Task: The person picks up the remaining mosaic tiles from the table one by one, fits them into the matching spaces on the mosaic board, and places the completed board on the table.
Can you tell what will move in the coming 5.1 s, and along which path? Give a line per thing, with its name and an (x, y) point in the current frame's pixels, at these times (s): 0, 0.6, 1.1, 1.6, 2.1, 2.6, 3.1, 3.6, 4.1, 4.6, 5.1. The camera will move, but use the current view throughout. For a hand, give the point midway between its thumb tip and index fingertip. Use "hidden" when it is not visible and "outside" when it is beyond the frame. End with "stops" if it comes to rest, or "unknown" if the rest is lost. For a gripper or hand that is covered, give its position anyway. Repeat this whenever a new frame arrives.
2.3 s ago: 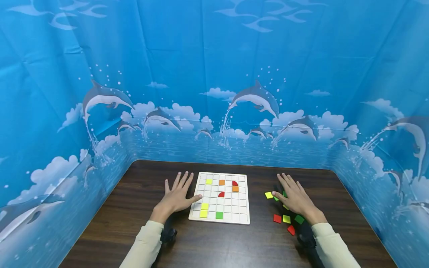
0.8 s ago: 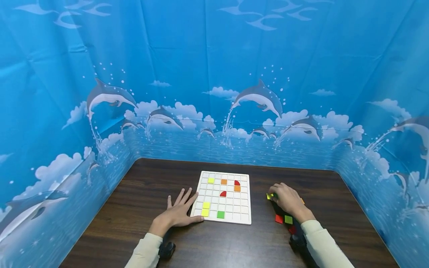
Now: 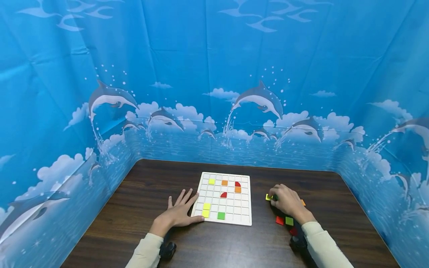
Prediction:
yellow square tile: (268, 197) (259, 192) (249, 191) (236, 189) (224, 188) (217, 187) (212, 185) stops
right hand: (265, 200) (256, 196) (245, 194) (232, 193) (221, 192) (214, 189) (208, 187) (206, 189) (207, 190) (208, 190) (213, 188)

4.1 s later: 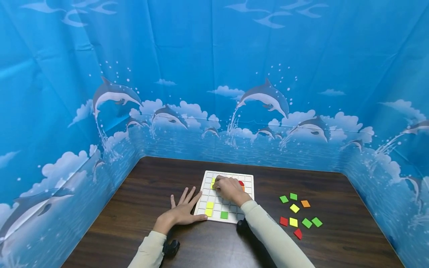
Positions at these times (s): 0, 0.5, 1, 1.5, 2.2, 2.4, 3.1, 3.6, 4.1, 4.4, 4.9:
right hand: (210, 188) (211, 189) (216, 187) (225, 189) (254, 195) (262, 197) (288, 204) (291, 211) stops

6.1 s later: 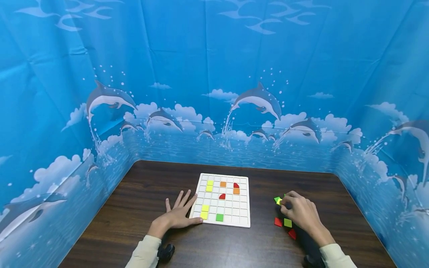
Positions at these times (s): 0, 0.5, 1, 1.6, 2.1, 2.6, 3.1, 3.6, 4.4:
yellow square tile: (280, 202) (264, 198) (248, 195) (232, 194) (221, 195) (217, 195) (211, 193) (208, 193) (208, 194)
right hand: (276, 206) (261, 203) (243, 200) (228, 197) (218, 198) (213, 196) (207, 194) stops

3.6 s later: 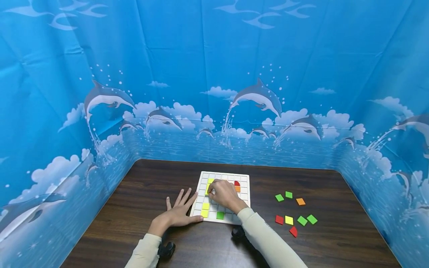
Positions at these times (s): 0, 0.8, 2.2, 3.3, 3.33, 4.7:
right hand: (204, 193) (206, 196) (219, 197) (256, 199) (257, 200) (283, 224)

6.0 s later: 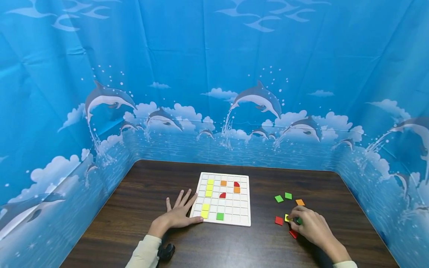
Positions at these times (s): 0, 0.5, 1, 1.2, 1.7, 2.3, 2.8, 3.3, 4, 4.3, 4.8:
yellow square tile: (288, 218) (281, 212) (269, 204) (262, 202) (248, 198) (234, 197) (221, 197) (213, 197) (208, 200) stops
right hand: (283, 224) (278, 216) (266, 209) (259, 207) (243, 202) (228, 200) (216, 200) (208, 200) (203, 201) stops

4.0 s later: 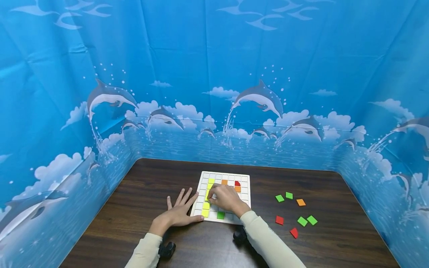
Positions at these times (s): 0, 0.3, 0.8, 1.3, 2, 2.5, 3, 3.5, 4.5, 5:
right hand: (203, 200) (203, 201) (204, 202) (205, 202) (219, 198) (239, 196) (267, 197) (292, 199) (298, 209) (298, 209)

